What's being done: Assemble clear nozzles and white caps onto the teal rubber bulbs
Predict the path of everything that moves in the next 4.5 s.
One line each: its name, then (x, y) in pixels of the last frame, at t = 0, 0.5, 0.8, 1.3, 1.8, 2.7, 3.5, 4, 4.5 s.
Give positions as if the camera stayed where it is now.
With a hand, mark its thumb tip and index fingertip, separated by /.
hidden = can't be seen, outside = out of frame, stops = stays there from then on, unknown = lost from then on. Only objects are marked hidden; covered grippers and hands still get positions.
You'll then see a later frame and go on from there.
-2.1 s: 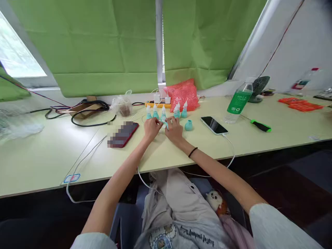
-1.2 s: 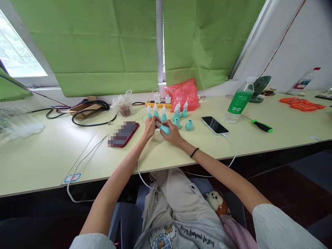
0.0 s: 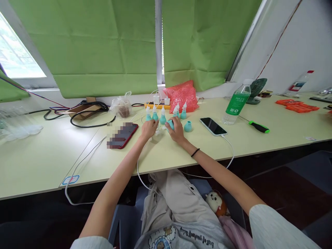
teal rubber bulb: (171, 124) (169, 127) (167, 131) (167, 131) (167, 131) (167, 131) hidden hidden hidden
teal rubber bulb: (177, 116) (177, 116) (175, 117) (175, 119) (159, 122) (149, 123) (163, 121) stops
clear nozzle: hidden hidden hidden hidden (162, 115) (150, 115) (158, 115) stops
left hand: (158, 120)/(157, 126) (163, 127)/(164, 125) (161, 129)/(165, 126) (161, 125)/(162, 124) (165, 120)/(164, 119) (149, 111)/(152, 117) (157, 115)/(156, 112) (157, 116)/(157, 115) (156, 115)/(157, 118)
right hand: (167, 123)/(168, 122) (167, 126)/(168, 123) (171, 114)/(173, 109) (174, 109)/(176, 108) (160, 111)/(164, 118) (159, 120)/(160, 122) (159, 122)/(160, 115) stops

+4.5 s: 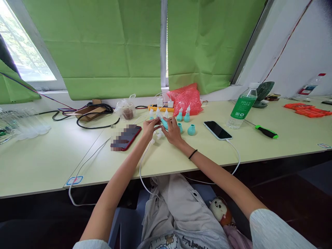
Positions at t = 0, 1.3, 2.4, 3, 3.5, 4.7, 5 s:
teal rubber bulb: (165, 124) (165, 125) (167, 124) (168, 126) (164, 130) (188, 118) (186, 116)
clear nozzle: (161, 118) hidden hidden (160, 122) (158, 127) hidden hidden
left hand: (160, 118)/(161, 121) (157, 120)/(157, 121) (155, 124)/(154, 126) (154, 119)/(158, 120) (161, 119)/(161, 123) (167, 130)/(167, 126) (166, 132)/(167, 127)
right hand: (163, 126)/(163, 118) (164, 125)/(161, 119) (166, 126)/(163, 120) (166, 128)/(166, 121) (158, 131)/(160, 127) (185, 116)/(187, 114) (185, 115)/(186, 113)

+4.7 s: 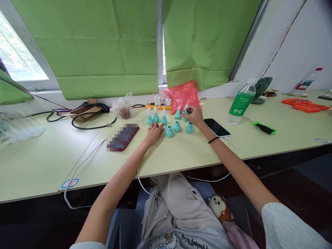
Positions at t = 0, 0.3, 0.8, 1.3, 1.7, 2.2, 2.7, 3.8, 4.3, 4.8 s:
teal rubber bulb: (185, 116) (183, 114) (185, 123) stops
teal rubber bulb: hidden hidden hidden (185, 115) (179, 106) (162, 137) (163, 138) (167, 136) (168, 136) (169, 134)
white cap: (187, 106) (187, 106) (187, 106) (186, 106) (186, 91) (155, 130) (150, 127) hidden hidden hidden
clear nozzle: hidden hidden hidden hidden (184, 97) (157, 132) (157, 133) (165, 126) (167, 125) (171, 125)
left hand: (164, 129)/(165, 125) (163, 131)/(165, 126) (163, 130)/(164, 126) (158, 124)/(162, 122) (148, 115)/(153, 117) (161, 120)/(155, 130) (158, 118)/(151, 129) (163, 127)/(163, 127) (165, 127)/(165, 127) (168, 125)/(168, 125)
right hand: (183, 114)/(184, 112) (183, 113)/(184, 111) (182, 114)/(185, 113) (184, 109)/(186, 110) (182, 98)/(182, 101) (156, 136)/(159, 138) (156, 137)/(157, 139) (168, 123)/(164, 130) (170, 123)/(166, 130) (173, 122)/(169, 128)

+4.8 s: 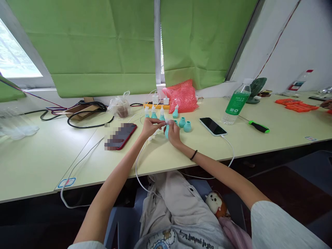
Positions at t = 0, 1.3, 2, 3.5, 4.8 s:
clear nozzle: (169, 123) (167, 123) (166, 122) (158, 126) hidden
left hand: (166, 124)/(166, 123) (163, 123)/(164, 124) (164, 124)/(164, 124) (159, 122)/(153, 128) (155, 127)/(152, 126)
right hand: (171, 120)/(167, 127) (169, 119)/(166, 127) (169, 118)/(166, 127) (157, 131)/(158, 132) (161, 129)/(160, 128)

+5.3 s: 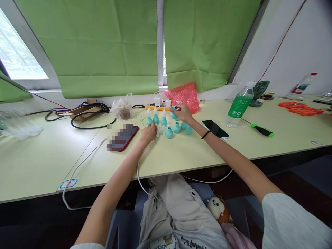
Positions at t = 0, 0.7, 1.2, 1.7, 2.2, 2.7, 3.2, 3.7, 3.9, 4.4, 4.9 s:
teal rubber bulb: (174, 113) (171, 120) stops
teal rubber bulb: hidden hidden hidden hidden (177, 114) (154, 137) (155, 137) (153, 141) (154, 141) (158, 133) (159, 129)
white cap: hidden hidden hidden hidden (178, 105) (146, 125) (150, 125) (147, 126) hidden hidden hidden
clear nozzle: hidden hidden hidden hidden hidden (149, 130) (152, 130) (149, 134) (148, 134) (153, 125) (157, 123)
left hand: (157, 127)/(154, 127) (158, 124)/(157, 126) (163, 130)/(162, 128) (164, 131)/(163, 128) (158, 123)/(160, 124) (143, 111)/(156, 119) (151, 116)/(161, 120) (153, 120)/(157, 123) (155, 117)/(160, 123) (154, 117)/(158, 117) (157, 119)/(156, 118)
right hand: (170, 109)/(172, 111) (171, 118)/(171, 116) (175, 117)/(176, 115) (170, 115)/(172, 113) (174, 112)/(176, 110) (152, 136)/(152, 132) (151, 138)/(152, 135) (150, 142)/(149, 140) (151, 141)/(149, 138) (155, 134)/(155, 127) (156, 131)/(155, 124)

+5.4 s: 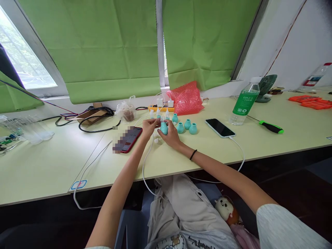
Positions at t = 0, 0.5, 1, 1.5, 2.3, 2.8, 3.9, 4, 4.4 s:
teal rubber bulb: (164, 129) (164, 129) (164, 130) (165, 128) (163, 133) (162, 134) (159, 143) (159, 142) (160, 140)
clear nozzle: (162, 121) (162, 121) (161, 123) (163, 121) (159, 126) (158, 130) hidden hidden hidden
left hand: (161, 119)/(161, 120) (159, 120)/(159, 121) (160, 123)/(159, 124) (157, 120)/(158, 123) (158, 120)/(159, 126) (163, 122)/(163, 126) (162, 128)/(163, 123) (161, 130)/(164, 123) (166, 125)/(169, 119)
right hand: (160, 130)/(163, 121) (159, 130)/(163, 123) (160, 131)/(162, 126) (162, 127)/(164, 121) (159, 133)/(161, 131) (157, 135)/(160, 135) (155, 143)/(157, 141) (155, 143)/(157, 140) (156, 140)/(158, 137)

